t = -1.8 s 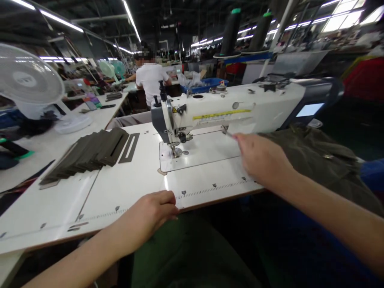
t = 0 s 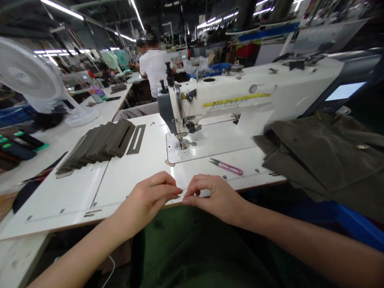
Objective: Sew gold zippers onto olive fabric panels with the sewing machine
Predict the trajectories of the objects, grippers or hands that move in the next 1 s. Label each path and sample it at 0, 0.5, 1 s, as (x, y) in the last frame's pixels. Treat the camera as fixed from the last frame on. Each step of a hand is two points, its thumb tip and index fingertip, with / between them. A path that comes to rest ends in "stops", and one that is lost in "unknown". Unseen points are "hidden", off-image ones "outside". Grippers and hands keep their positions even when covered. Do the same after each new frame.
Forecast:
right hand: (183, 201)/(184, 203) (208, 212)/(205, 208) (185, 258)/(183, 251)

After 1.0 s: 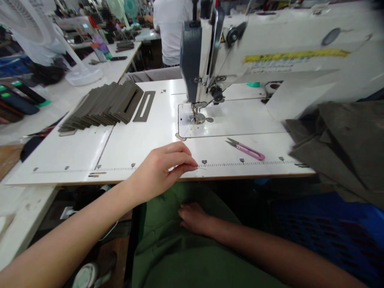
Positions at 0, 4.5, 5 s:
left hand: (191, 165)/(198, 170) (184, 117)/(187, 118) (185, 117)/(189, 118)
right hand: (182, 226)/(180, 220) (201, 149)/(198, 146) unknown

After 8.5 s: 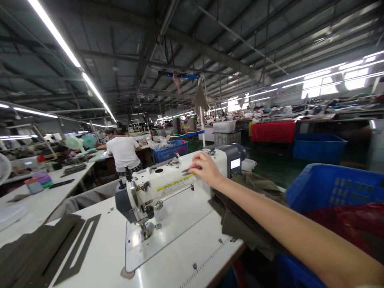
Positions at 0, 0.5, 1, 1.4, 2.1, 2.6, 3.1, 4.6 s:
olive fabric panel with gold zipper: hidden (255, 206) (200, 263) (197, 282) (192, 277) (192, 284) outside (191, 255)
right hand: (190, 171)/(192, 169) (251, 212)/(254, 213) outside (217, 247)/(225, 253) (227, 287)/outside outside/(227, 286) (204, 246)/(194, 257) (196, 223)/(202, 217)

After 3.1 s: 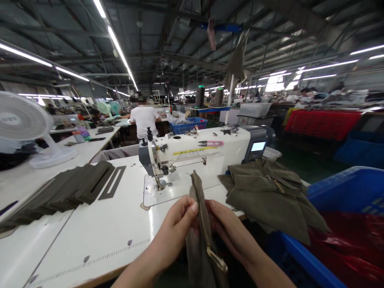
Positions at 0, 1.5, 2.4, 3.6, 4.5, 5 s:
olive fabric panel with gold zipper: (202, 232) (197, 206) stops
slotted olive zipper facing strip: (113, 182) (113, 182) (113, 182) (117, 195) (135, 231) (141, 227)
left hand: (203, 204)/(202, 216) (172, 194)/(172, 201) (189, 228)/(179, 191) (123, 219)/(125, 208) (130, 267)/(138, 227) (130, 233)/(139, 221)
right hand: (208, 200)/(197, 206) (203, 186)/(209, 183) (188, 202)/(184, 186) (190, 209)/(184, 193) (175, 212)/(174, 213) (178, 204)/(173, 196)

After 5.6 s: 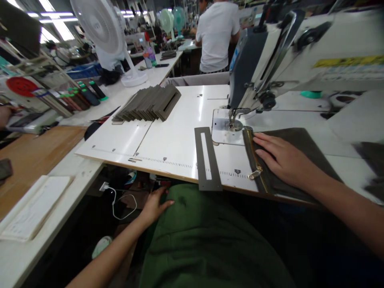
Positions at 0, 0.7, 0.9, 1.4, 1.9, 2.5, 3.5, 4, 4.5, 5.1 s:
olive fabric panel with gold zipper: (288, 162) (288, 162) (288, 162) (288, 162) (288, 162) (288, 162) (299, 160) (295, 160) (272, 155) (270, 161)
slotted olive zipper facing strip: (207, 158) (207, 158) (207, 158) (207, 158) (207, 158) (207, 158) (201, 153) (200, 151) (198, 145) (230, 158)
left hand: (172, 201)/(170, 191) (175, 243)/(180, 243) (177, 275)/(190, 264) (186, 278)/(197, 271) (198, 204)/(210, 193) (225, 233)/(230, 215) (185, 168)/(202, 159) (189, 150)/(201, 148) (192, 134)/(204, 132) (222, 141)/(233, 138)
right hand: (258, 151)/(251, 141) (257, 153)/(251, 143) (257, 154)/(251, 143) (257, 155)/(251, 144) (259, 151)/(252, 140) (259, 149)/(252, 139) (267, 170)/(268, 183) (272, 170)/(274, 183) (251, 141)/(239, 132) (248, 145)/(237, 132)

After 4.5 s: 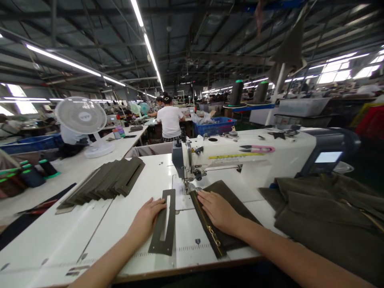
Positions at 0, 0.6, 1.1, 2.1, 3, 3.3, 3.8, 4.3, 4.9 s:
olive fabric panel with gold zipper: (222, 216) (223, 223) (222, 223) (225, 207) (220, 217) (218, 210) (217, 202) (217, 204) (220, 198)
slotted olive zipper facing strip: (165, 220) (195, 227) (198, 227) (194, 211) (196, 223) (194, 215) (193, 207) (192, 208) (188, 203)
left hand: (157, 211)/(168, 206) (184, 211)/(192, 205) (188, 214)/(195, 207) (188, 215)/(193, 206) (188, 210)/(193, 205) (187, 200)/(191, 198) (188, 195)/(191, 193) (187, 195)/(192, 194) (184, 200)/(192, 195)
right hand: (204, 207)/(196, 199) (204, 210)/(194, 199) (199, 211)/(192, 200) (198, 205)/(191, 194) (203, 217)/(190, 201) (200, 208)/(189, 195) (199, 206)/(188, 192) (198, 202)/(190, 189) (193, 196)/(190, 183)

